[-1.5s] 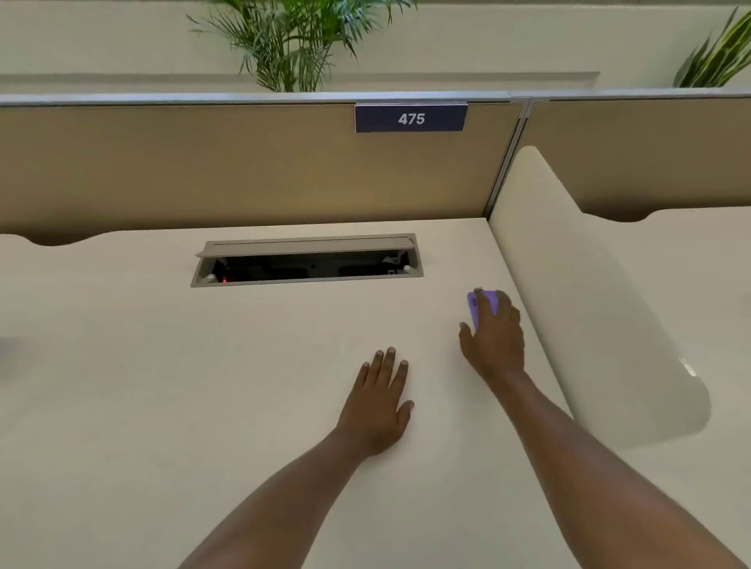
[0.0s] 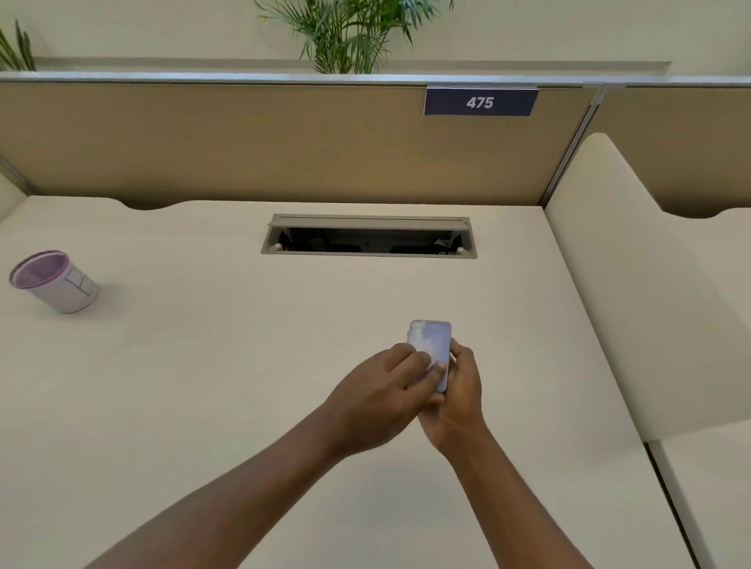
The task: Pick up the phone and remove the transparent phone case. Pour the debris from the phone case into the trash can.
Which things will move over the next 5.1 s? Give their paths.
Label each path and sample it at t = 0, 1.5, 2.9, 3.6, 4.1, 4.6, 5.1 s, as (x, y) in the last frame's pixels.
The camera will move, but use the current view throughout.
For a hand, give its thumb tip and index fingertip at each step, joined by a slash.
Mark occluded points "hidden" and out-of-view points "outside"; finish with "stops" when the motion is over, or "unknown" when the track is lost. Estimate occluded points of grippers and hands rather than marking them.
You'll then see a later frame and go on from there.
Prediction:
purple phone-shaped hole punch: (431, 351) (311, 392) (372, 405) (396, 403) (414, 412) (440, 433) (414, 424)
transparent plastic case: (429, 348) (308, 392) (328, 337) (384, 403) (326, 334) (361, 385) (364, 398)
left hand: (421, 378)/(430, 362) (296, 444)/(295, 352) (294, 340)/(337, 340) (380, 446)/(373, 352) (303, 329)/(355, 334) (364, 406)/(360, 421) (356, 401)/(336, 416)
right hand: (444, 340)/(412, 349) (317, 357)/(282, 365) (386, 376)/(345, 380) (404, 372)/(368, 366) (426, 382)/(384, 382) (450, 406)/(409, 403) (423, 394)/(380, 397)

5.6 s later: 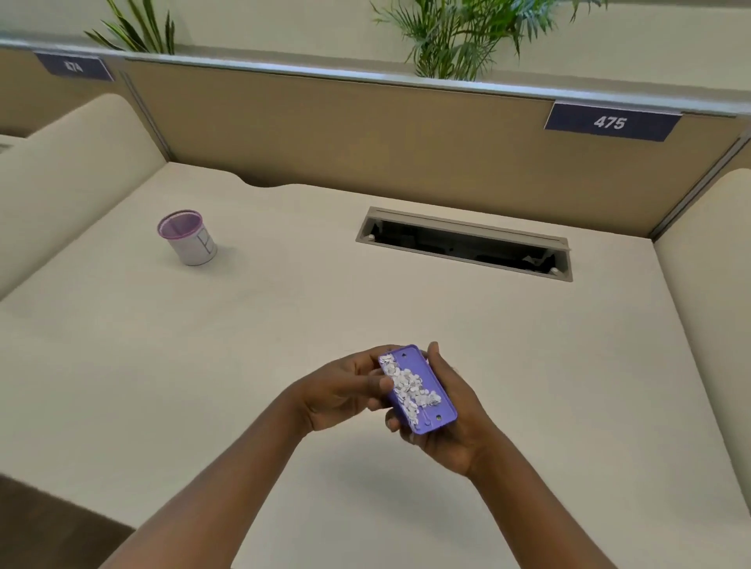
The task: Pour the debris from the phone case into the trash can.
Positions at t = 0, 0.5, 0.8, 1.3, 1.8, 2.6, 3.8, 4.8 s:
purple phone-shaped hole punch: (418, 389) (309, 333) (228, 282) (164, 232) (150, 204) (151, 203) (159, 207) (185, 252)
left hand: (404, 378)/(420, 361) (284, 324)/(314, 306) (199, 274)/(239, 265) (150, 233)/(157, 218) (141, 209)/(139, 193) (150, 212)/(146, 190) (159, 217)/(155, 187) (153, 249)/(161, 235)
right hand: (429, 344)/(376, 367) (331, 295)/(279, 326) (281, 274)/(248, 308) (194, 245)/(202, 269) (189, 283)/(215, 272) (186, 281)/(216, 272) (187, 282)/(216, 272) (199, 261)/(206, 259)

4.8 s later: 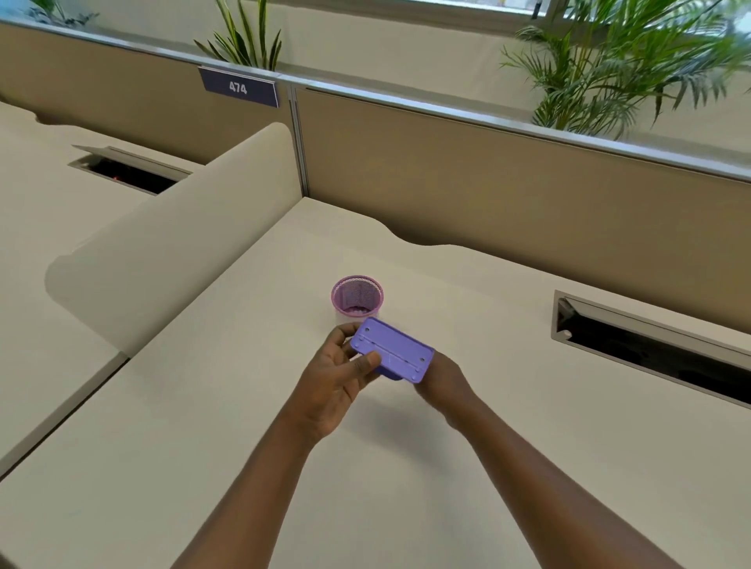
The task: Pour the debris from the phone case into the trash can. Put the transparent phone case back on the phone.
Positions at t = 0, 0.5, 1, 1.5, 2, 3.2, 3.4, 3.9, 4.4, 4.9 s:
purple phone-shaped hole punch: (392, 350) (529, 454) outside outside outside outside outside outside outside outside
left hand: (375, 353)/(374, 327) (517, 446)/(518, 409) (686, 552)/(677, 528) outside outside outside outside outside outside outside
right hand: (399, 360)/(397, 351) (547, 428)/(498, 427) outside outside outside outside outside outside outside outside

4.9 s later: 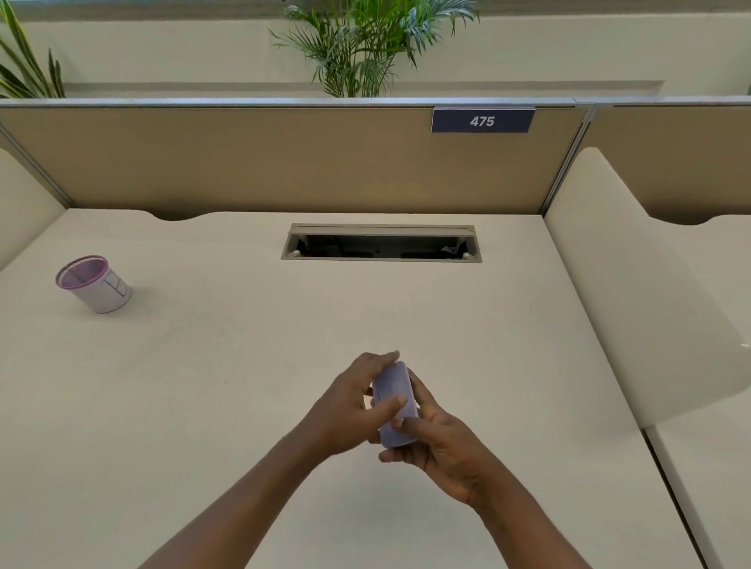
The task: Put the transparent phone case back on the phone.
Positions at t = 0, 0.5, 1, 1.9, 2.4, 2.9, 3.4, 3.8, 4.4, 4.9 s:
purple phone-shaped hole punch: (395, 404) (383, 420) (385, 391) (392, 380) (384, 381) (385, 384) (387, 391) (388, 393) (385, 399) (387, 405)
transparent plastic case: (395, 404) (381, 421) (384, 392) (391, 379) (382, 380) (383, 384) (384, 391) (384, 396) (382, 402) (386, 405)
left hand: (400, 396)/(398, 349) (386, 370)/(383, 380) (358, 368)/(363, 372) (358, 395)/(365, 363) (381, 395)/(362, 365) (360, 405)/(362, 375) (345, 385)/(355, 385) (350, 383)/(354, 392) (355, 390)/(354, 399) (351, 387)/(361, 394)
right hand: (386, 419)/(394, 367) (378, 429)/(382, 376) (416, 381)/(404, 374) (428, 395)/(417, 355) (397, 400)/(406, 355) (416, 400)/(408, 362) (421, 382)/(408, 374) (416, 377)/(410, 377) (408, 380)/(405, 381) (417, 382)/(402, 382)

